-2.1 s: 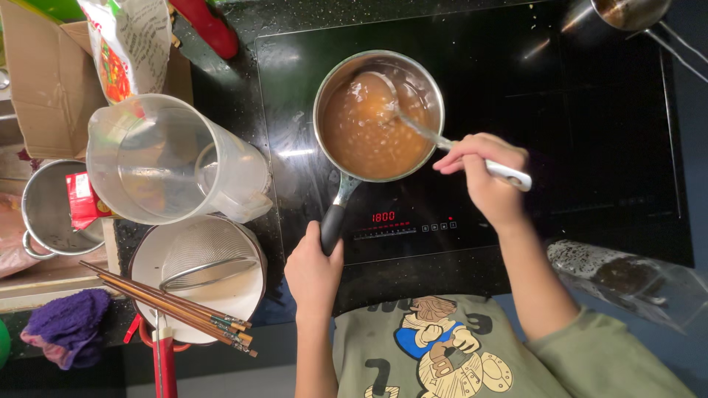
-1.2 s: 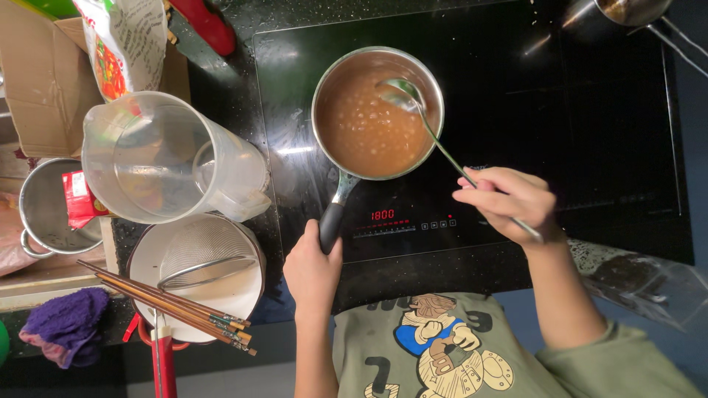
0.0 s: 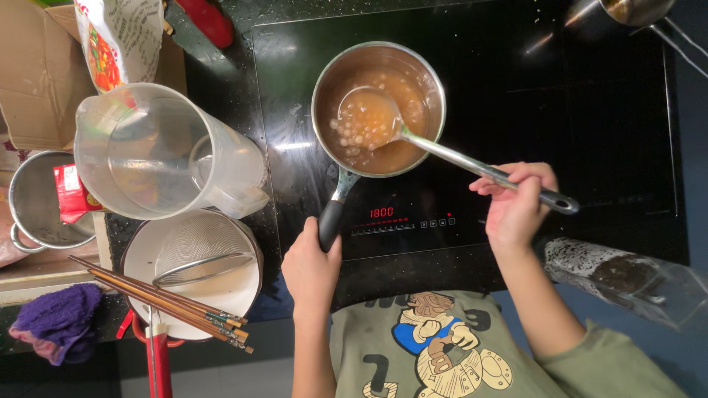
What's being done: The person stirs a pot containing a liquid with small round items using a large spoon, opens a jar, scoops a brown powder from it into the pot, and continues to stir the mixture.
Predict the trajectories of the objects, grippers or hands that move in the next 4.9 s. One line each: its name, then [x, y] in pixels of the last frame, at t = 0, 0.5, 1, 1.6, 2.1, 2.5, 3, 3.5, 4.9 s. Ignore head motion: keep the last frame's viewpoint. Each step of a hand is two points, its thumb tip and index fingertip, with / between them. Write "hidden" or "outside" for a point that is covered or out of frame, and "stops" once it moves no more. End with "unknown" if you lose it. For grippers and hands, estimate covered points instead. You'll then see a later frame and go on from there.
large steel ladle: [440, 150] [459, 150] [463, 167] [462, 166] [444, 153] [452, 149] [455, 159] [427, 158] hidden
left hand: [335, 235]/[319, 231] [336, 235]/[319, 232] [336, 235]/[319, 232] [336, 235]/[319, 231] [336, 235]/[319, 233] [335, 235]/[318, 231] [335, 234]/[318, 231] [339, 228]/[313, 216] outside
right hand: [525, 171]/[516, 172] [544, 193]/[532, 195] [536, 221]/[512, 220] [530, 212]/[504, 212] [519, 167]/[505, 166] [534, 181]/[523, 180] [522, 205]/[502, 204] [485, 175]/[470, 168] outside

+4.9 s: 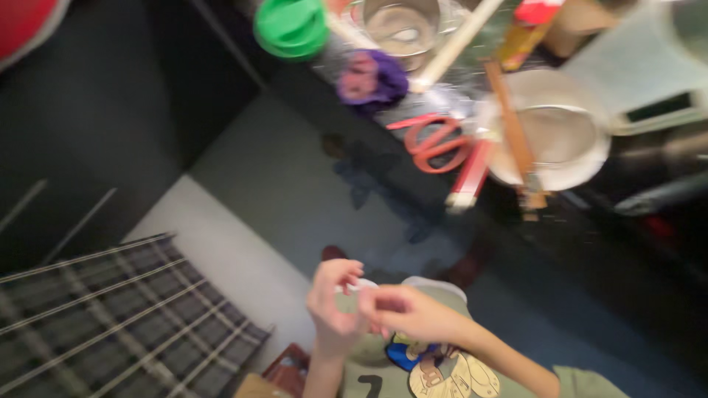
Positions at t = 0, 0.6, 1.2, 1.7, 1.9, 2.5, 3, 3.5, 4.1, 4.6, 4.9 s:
clear jar of brown powder: hidden outside [215, 18] [255, 43] [270, 130] [455, 299] [555, 346] [588, 342] [580, 336] [586, 340] [590, 341]
purple jar lid: hidden outside [210, 6] [252, 44] [267, 141] [459, 311] [558, 356] [610, 358] [630, 359] [604, 353] [599, 353]
left hand: [365, 288]/[354, 267] [227, 145]/[228, 132] [187, 23]/[212, 20] outside/[272, 11] [187, 94]/[297, 83] [397, 323]/[469, 244] [513, 373]/[543, 296] [533, 372]/[549, 296] [532, 360]/[551, 294] [530, 368]/[558, 298] [527, 367]/[560, 301]
right hand: [374, 322]/[363, 321] [263, 151]/[268, 124] [219, 71]/[272, 12] [247, 139]/[322, 143] [250, 186]/[321, 208] [403, 311]/[468, 317] [485, 353]/[557, 333] outside/[617, 341] [538, 375]/[594, 313] [534, 378]/[572, 306] [558, 370]/[535, 349]

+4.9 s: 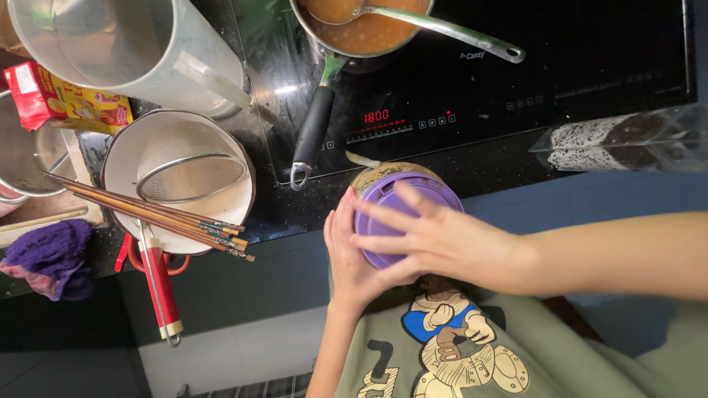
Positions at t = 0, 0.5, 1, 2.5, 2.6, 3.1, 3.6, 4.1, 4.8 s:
purple jar lid: [408, 221] [407, 223] [459, 198] [463, 174] stops
small metal spoon: hidden hidden [397, 202] [382, 215] [382, 214] [380, 210] [377, 220] [391, 213] [421, 214]
right hand: [425, 256]/[373, 272] [420, 265]/[358, 276] [490, 279]/[461, 177] [430, 195]/[435, 190] [430, 194]/[436, 193] [433, 193]/[437, 187] [404, 236]/[390, 220] [403, 234]/[401, 225] [449, 191]/[440, 189]

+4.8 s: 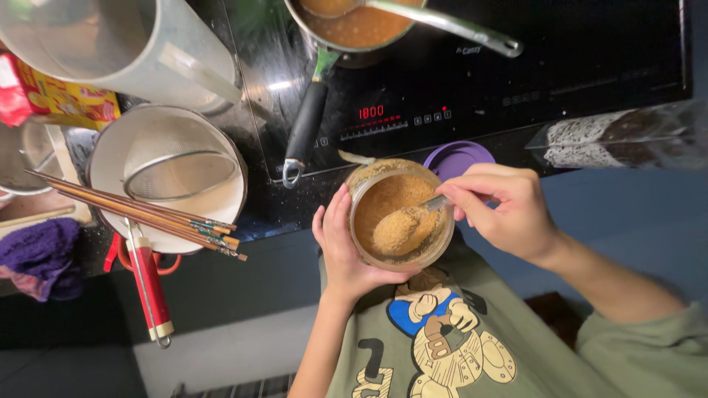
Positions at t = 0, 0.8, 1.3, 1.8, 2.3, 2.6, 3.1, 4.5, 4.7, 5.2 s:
small metal spoon: [420, 214] [432, 190] [441, 126] [362, 13] [444, 56] [416, 198] [403, 223] [375, 31] [388, 19] [407, 221]
left hand: [418, 273]/[344, 195] [421, 261]/[349, 184] [419, 256]/[356, 179] [417, 257]/[355, 180] [416, 259]/[353, 183] [415, 259]/[354, 183] [416, 264]/[355, 188] stops
right hand: [449, 190]/[440, 189] [465, 163]/[455, 165] [485, 82]/[471, 92] [391, 22]/[378, 16] [511, 42]/[499, 39] [454, 204]/[443, 195] [412, 219]/[406, 215] [401, 26]/[392, 16] [422, 26]/[412, 17] [426, 228]/[422, 204]

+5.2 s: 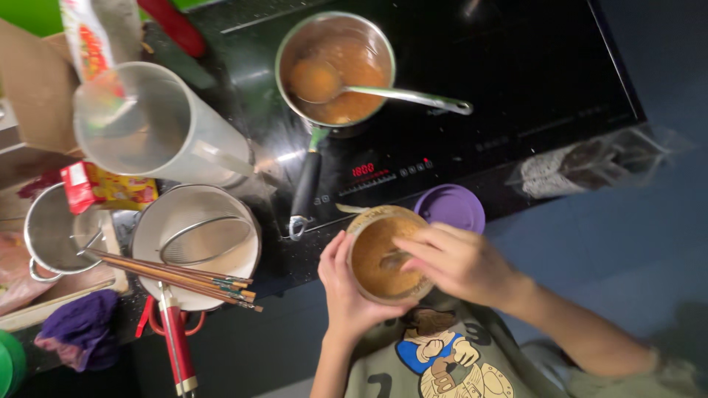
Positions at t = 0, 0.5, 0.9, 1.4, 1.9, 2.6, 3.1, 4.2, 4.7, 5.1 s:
clear jar of brown powder: [389, 254] [391, 262] [381, 259] [388, 250] [392, 250] [393, 246] [393, 248] [386, 255] [361, 333] [258, 363]
purple jar lid: [450, 214] [450, 214] [420, 249] [390, 257] [392, 258] [390, 250] [382, 255] [391, 260] [368, 337] [259, 367]
small metal spoon: [398, 259] [385, 251] hidden hidden hidden hidden hidden hidden hidden hidden
left hand: [412, 302]/[350, 235] [412, 309]/[346, 244] [413, 311]/[326, 258] [408, 298]/[327, 248] [406, 297]/[328, 240] [404, 299]/[331, 234] [407, 297]/[333, 237] [406, 310]/[314, 254] [398, 371]/[291, 364] outside
right hand: [412, 262]/[406, 241] [472, 231]/[508, 195] [435, 294]/[438, 281] [406, 327]/[398, 273] [419, 304]/[335, 268] [389, 308]/[343, 197] [387, 313]/[284, 243] [435, 222]/[410, 176] [383, 289]/[356, 255] [238, 335]/[250, 286]

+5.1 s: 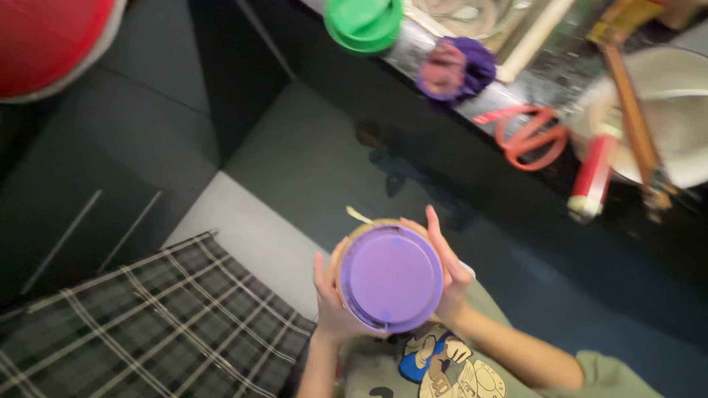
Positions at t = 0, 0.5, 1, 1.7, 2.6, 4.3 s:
clear jar of brown powder: [387, 273] [299, 159] [257, 96] [170, 66] stops
purple jar lid: [391, 279] [301, 163] [254, 98] [142, 67] hidden hidden
left hand: [398, 330]/[321, 255] [306, 179]/[229, 132] [277, 130]/[188, 84] [345, 53]/[341, 17] [378, 29]/[384, 33] [232, 69]/[223, 31]
right hand: [433, 251]/[434, 215] [344, 117]/[340, 85] [270, 33]/[282, 23] [387, 49]/[383, 53] [380, 25]/[380, 25] [281, 96]/[279, 72]

